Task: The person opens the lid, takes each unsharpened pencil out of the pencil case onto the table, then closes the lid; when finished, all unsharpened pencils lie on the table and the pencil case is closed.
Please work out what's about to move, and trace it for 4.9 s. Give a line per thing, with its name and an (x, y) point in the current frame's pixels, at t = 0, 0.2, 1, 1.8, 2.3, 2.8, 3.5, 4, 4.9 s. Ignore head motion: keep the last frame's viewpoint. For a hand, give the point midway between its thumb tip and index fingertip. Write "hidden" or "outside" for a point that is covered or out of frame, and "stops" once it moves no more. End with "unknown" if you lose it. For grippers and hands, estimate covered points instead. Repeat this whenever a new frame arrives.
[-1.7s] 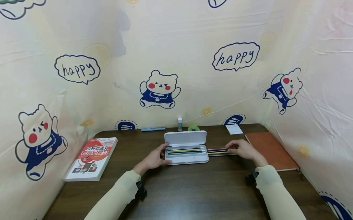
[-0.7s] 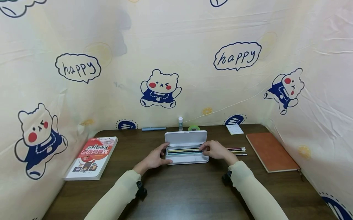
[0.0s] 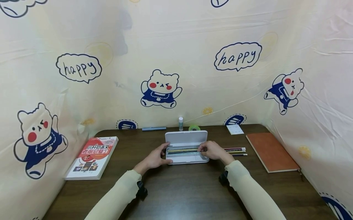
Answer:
light blue pencil: (185, 152) (185, 151) (196, 151) (221, 151) (228, 155) stops
right hand: (194, 154) (194, 154) (206, 150) (229, 151) (236, 155) (236, 156) (227, 151) (210, 149) (196, 152)

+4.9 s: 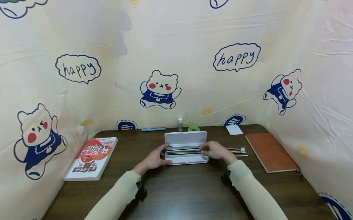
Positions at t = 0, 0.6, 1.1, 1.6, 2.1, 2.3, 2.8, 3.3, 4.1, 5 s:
pale yellow pencil: (184, 151) (184, 151) (185, 151) (186, 151) (194, 151) (201, 150) (217, 150) (227, 155) (228, 159) (228, 159)
right hand: (195, 152) (195, 154) (195, 154) (195, 153) (204, 150) (210, 150) (226, 150) (237, 155) (236, 159) (215, 150)

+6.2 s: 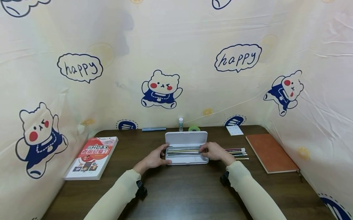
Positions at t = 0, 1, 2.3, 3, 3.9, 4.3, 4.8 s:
dark green pencil: (185, 152) (187, 152) (218, 153) (228, 159) stops
right hand: (195, 154) (197, 154) (228, 153) (238, 160) (234, 156) (223, 151) (205, 151)

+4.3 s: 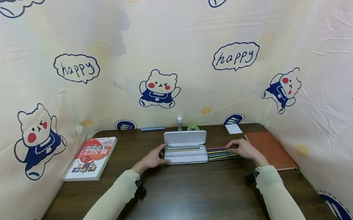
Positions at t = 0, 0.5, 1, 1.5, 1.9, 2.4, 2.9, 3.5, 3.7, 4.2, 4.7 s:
dark blue pencil: (183, 150) (183, 150) (183, 150) (183, 150) (184, 151) (185, 152) (191, 152) (210, 153) (217, 153) (226, 158) (226, 159)
right hand: (222, 150) (203, 150) (195, 154) (194, 155) (193, 154) (194, 152) (202, 151) (220, 152) (227, 154) (235, 158) (235, 160)

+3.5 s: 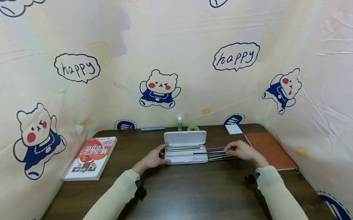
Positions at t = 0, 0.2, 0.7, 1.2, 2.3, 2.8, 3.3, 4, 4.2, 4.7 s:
dark blue pencil: (210, 153) (217, 153) (226, 159) stops
right hand: (220, 152) (227, 154) (235, 159) (235, 160) (218, 151) (200, 150) (195, 151) (194, 155) stops

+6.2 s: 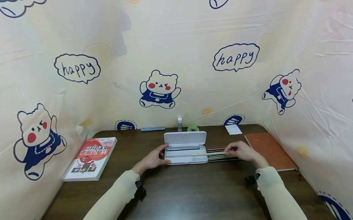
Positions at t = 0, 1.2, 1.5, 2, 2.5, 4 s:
yellow pencil: (210, 154) (228, 161) stops
right hand: (220, 153) (236, 160) (236, 160) (228, 155) (211, 151) (193, 154)

